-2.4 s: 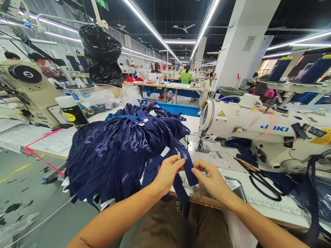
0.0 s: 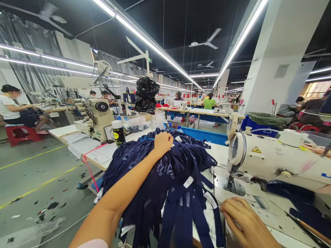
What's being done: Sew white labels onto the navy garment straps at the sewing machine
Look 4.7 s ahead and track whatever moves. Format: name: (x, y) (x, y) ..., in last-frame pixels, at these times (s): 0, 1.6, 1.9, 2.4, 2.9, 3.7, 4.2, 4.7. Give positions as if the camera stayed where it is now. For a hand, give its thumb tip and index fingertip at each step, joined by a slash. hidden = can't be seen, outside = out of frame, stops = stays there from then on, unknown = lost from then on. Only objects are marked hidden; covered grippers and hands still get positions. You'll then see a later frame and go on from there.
navy garment strap: (218, 224) (215, 212) (228, 214) (239, 215) (235, 183) (233, 179) (224, 220) (198, 227)
white printed label: hidden (212, 181) (216, 182) (224, 190) hidden hidden (214, 189) (199, 199)
small grey label: hidden hidden hidden hidden hidden (268, 198) (246, 208) (220, 220)
left hand: (172, 137)/(172, 141) (210, 189)/(213, 187) (212, 190)/(215, 190) (220, 191)/(229, 195) (224, 185)/(221, 190) (224, 184)/(222, 188) (211, 201)/(213, 215) (198, 211)/(205, 219)
right hand: (225, 211)/(222, 219) (211, 192)/(205, 190) (227, 207)/(228, 219) (241, 208)/(244, 227) (260, 197)/(265, 201) (268, 202)/(273, 213) (244, 243)/outside (222, 226)/(221, 236)

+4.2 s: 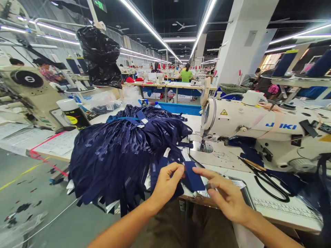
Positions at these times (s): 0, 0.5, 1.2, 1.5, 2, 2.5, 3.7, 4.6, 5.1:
navy garment strap: (193, 177) (173, 189) (171, 190) (171, 190) (173, 191) (173, 192) (171, 194) (167, 197) (169, 192)
white printed label: (186, 156) (173, 167) hidden hidden hidden hidden hidden hidden (177, 174)
small grey label: (211, 163) (190, 179) (176, 174) (176, 175) (176, 179) (177, 180) (177, 182) (175, 182) hidden
left hand: (183, 166)/(185, 176) (172, 177)/(179, 181) (171, 179)/(176, 181) (173, 179)/(177, 180) (174, 181)/(179, 186) (174, 181)/(179, 186) (174, 181)/(175, 187) (175, 185)/(173, 189) (176, 185)/(174, 190)
right hand: (208, 189)/(207, 196) (192, 182)/(191, 189) (177, 176)/(172, 171) (179, 176)/(173, 172) (179, 180)/(172, 177) (180, 179)/(173, 177) (180, 182)/(173, 183) (180, 182)/(172, 183) (186, 178)/(177, 178)

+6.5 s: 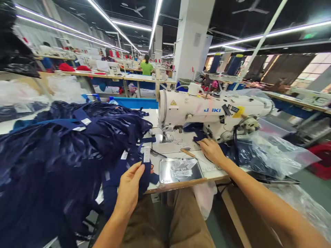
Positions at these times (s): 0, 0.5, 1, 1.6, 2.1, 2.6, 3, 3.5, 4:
navy garment strap: (145, 172) (147, 171) (144, 175) (142, 181) (143, 180) (143, 177) (147, 180) (145, 187) (148, 178)
white printed label: (146, 154) (148, 154) (144, 157) (143, 159) (144, 160) (142, 160) (148, 160) (147, 157) (151, 162)
orange-handled thread snips: (188, 152) (185, 148) (197, 146) (167, 177) (157, 180) (153, 187) (148, 175) (148, 180) (147, 186)
left hand: (148, 164)/(148, 164) (149, 165)/(149, 164) (146, 166)/(147, 166) (142, 170)/(147, 169) (143, 171)/(147, 168) (144, 171)/(146, 173) (146, 171)/(147, 173) (147, 174)/(149, 174) (148, 173)/(149, 176)
right hand: (201, 145)/(198, 143) (183, 148)/(184, 149) (202, 149)/(198, 147) (179, 173)/(172, 167) (168, 175)/(163, 170) (166, 182)/(159, 181) (156, 171)/(155, 172) (149, 173)/(151, 178) (160, 175)/(156, 179)

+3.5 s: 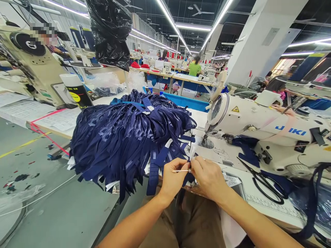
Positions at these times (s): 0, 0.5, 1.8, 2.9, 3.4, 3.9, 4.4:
navy garment strap: (186, 175) (191, 169) (184, 172) (180, 175) (183, 172) (184, 171) (187, 170)
white printed label: (193, 150) (196, 156) (188, 153) (186, 157) (187, 151) (189, 152) (193, 154)
orange-handled thread snips: (203, 170) (203, 174) (240, 154) stops
left hand: (191, 165)/(191, 166) (191, 164)/(191, 168) (188, 162)/(188, 165) (184, 162)/(185, 167) (186, 163)/(188, 167) (185, 162)/(186, 168) (186, 164)/(190, 167)
right hand: (194, 165)/(193, 171) (202, 171)/(199, 173) (204, 161)/(199, 157) (189, 174)/(185, 176) (191, 165)/(188, 162) (195, 160)/(193, 164) (198, 159)/(196, 167)

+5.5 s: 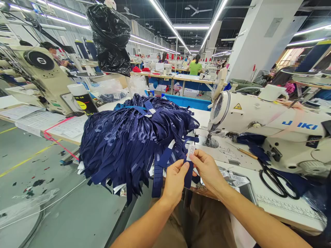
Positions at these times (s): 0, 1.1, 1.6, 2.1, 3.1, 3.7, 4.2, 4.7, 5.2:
navy garment strap: (189, 174) (210, 156) (212, 154) (205, 145) (204, 147) (203, 151) (202, 151) (205, 151) (228, 141)
white printed label: (191, 152) (197, 149) (201, 150) (197, 147) (195, 147) (195, 149) (195, 150) (191, 148) hidden
left hand: (191, 162)/(195, 165) (197, 157)/(193, 157) (200, 152)/(201, 154) (196, 147)/(196, 151) (195, 148)/(194, 152) (197, 150)/(194, 153) (195, 153)/(192, 155) (190, 149)/(192, 153) (212, 144)/(213, 146)
right hand: (189, 155)/(193, 160) (210, 157)/(212, 165) (215, 155)/(216, 159) (207, 149)/(205, 149) (207, 150)/(204, 143) (202, 151)/(199, 154) (202, 152)/(201, 155) (222, 149)/(217, 145) (190, 164)/(188, 157)

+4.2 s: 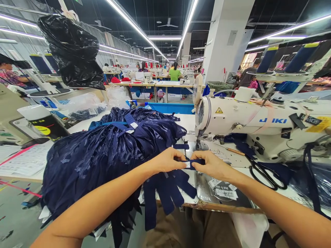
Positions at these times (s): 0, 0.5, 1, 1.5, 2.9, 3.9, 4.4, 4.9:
navy garment strap: (195, 163) (198, 162) (218, 147) (213, 146) (198, 151) (198, 145) stops
left hand: (187, 167)/(185, 170) (182, 163)/(185, 167) (203, 152)/(205, 154) (201, 148)/(203, 150) (193, 155)/(194, 156) (195, 148)/(196, 147) (194, 147)/(195, 146) (193, 144)/(194, 144)
right hand: (195, 165)/(194, 168) (214, 156)/(208, 152) (184, 179)/(181, 171) (200, 166)/(200, 156) (205, 156)/(198, 156) (208, 149)/(198, 149) (207, 150)/(199, 148) (206, 149)/(199, 145)

